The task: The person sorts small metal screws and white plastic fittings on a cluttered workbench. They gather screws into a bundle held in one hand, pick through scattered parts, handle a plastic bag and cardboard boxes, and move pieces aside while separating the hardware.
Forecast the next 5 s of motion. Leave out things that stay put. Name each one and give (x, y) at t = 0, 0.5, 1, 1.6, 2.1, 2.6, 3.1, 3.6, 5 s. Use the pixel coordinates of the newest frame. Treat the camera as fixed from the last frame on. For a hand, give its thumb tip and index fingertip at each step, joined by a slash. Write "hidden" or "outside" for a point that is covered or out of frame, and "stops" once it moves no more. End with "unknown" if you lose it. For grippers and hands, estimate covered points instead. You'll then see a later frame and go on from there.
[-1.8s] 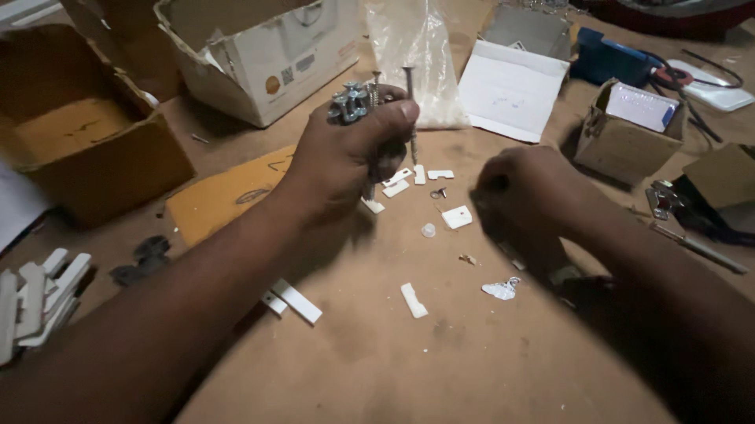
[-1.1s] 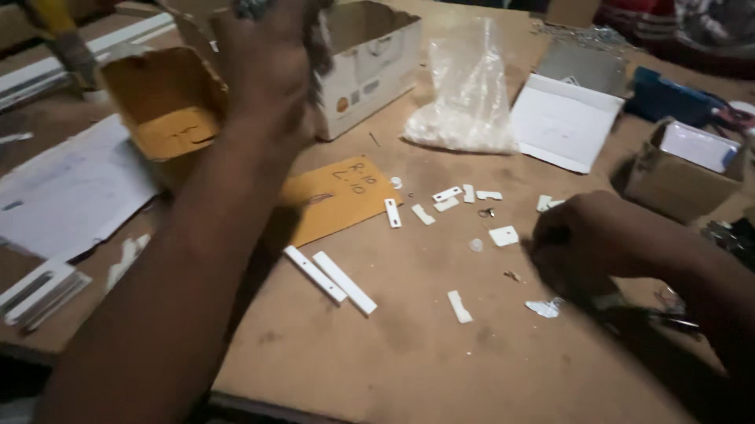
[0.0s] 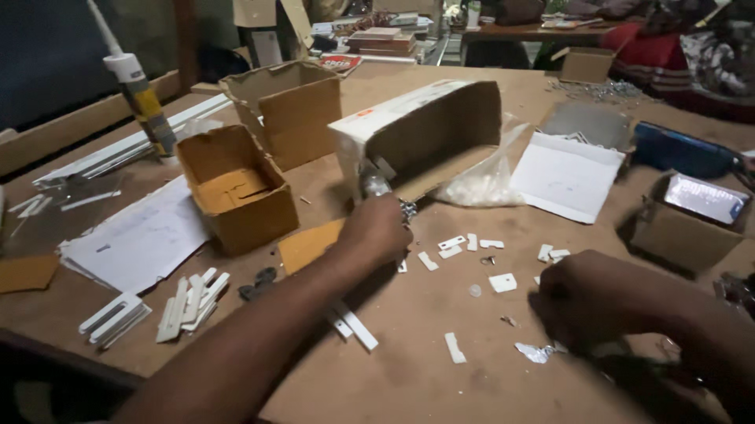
bundle of metal screws: (405, 211) (362, 138) hidden hidden hidden hidden hidden hidden hidden
white cardboard box: (419, 141) (389, 137) (360, 145) stops
white two-hole plastic plate: (402, 265) (402, 265) (402, 265) (402, 265) (402, 265) (407, 264) (412, 264) (424, 272) (425, 252)
bunch of white plastic fittings: (551, 253) (551, 253) (551, 253) (551, 253) (551, 253) (551, 253) (551, 253) (551, 253) (580, 272)
left hand: (405, 235)/(393, 223) (365, 171)/(354, 169) (392, 87)/(366, 80) (427, 222)/(410, 216) (394, 200)/(383, 200) (394, 261)/(407, 261) (400, 268)/(409, 260) (413, 275)/(431, 260) (413, 252)/(433, 240)
right hand: (541, 303)/(566, 318) (549, 310)/(558, 312) (549, 317)/(558, 318) (567, 265)/(567, 253) unknown

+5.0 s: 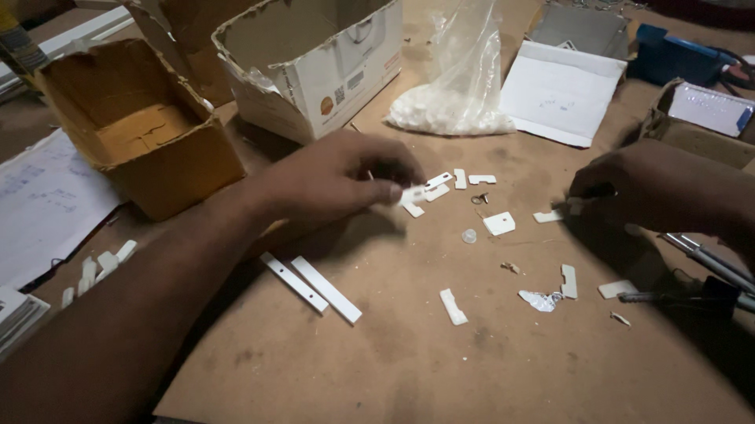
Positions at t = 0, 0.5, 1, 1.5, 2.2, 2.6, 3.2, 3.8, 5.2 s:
white two-hole plastic plate: (409, 196) (388, 265) (383, 265) (383, 265) (387, 279) hidden hidden hidden hidden
white two-hole plastic plate: (438, 180) (438, 180) (438, 180) (438, 180) (427, 202) (421, 215) hidden hidden hidden
white notched plastic piece: (413, 208) (413, 208) (408, 218) (389, 127) hidden hidden hidden hidden hidden
bunch of white plastic fittings: (580, 203) (549, 205) (553, 243) (545, 243) stops
white notched plastic piece: (436, 192) (436, 192) (436, 192) (436, 192) (460, 224) (463, 226) (463, 226) (463, 226) (439, 227)
white notched plastic piece: (481, 179) (481, 179) (481, 179) (481, 179) (481, 179) (481, 179) (481, 179) (481, 179) (519, 181)
left hand: (395, 197)/(417, 180) (390, 246)/(408, 243) (399, 219)/(408, 208) (381, 145)/(388, 123) (375, 291)/(371, 271) (409, 221)/(422, 220) (442, 293)/(457, 289) (425, 212)/(437, 206) (434, 232)/(434, 224)
right hand: (585, 211)/(576, 206) (559, 209)/(543, 190) (583, 234)/(567, 208) (585, 213)/(581, 200) (486, 227)/(473, 196) (550, 168)/(546, 155) (508, 230)/(501, 217) (661, 92)/(669, 81) (531, 178)/(527, 176)

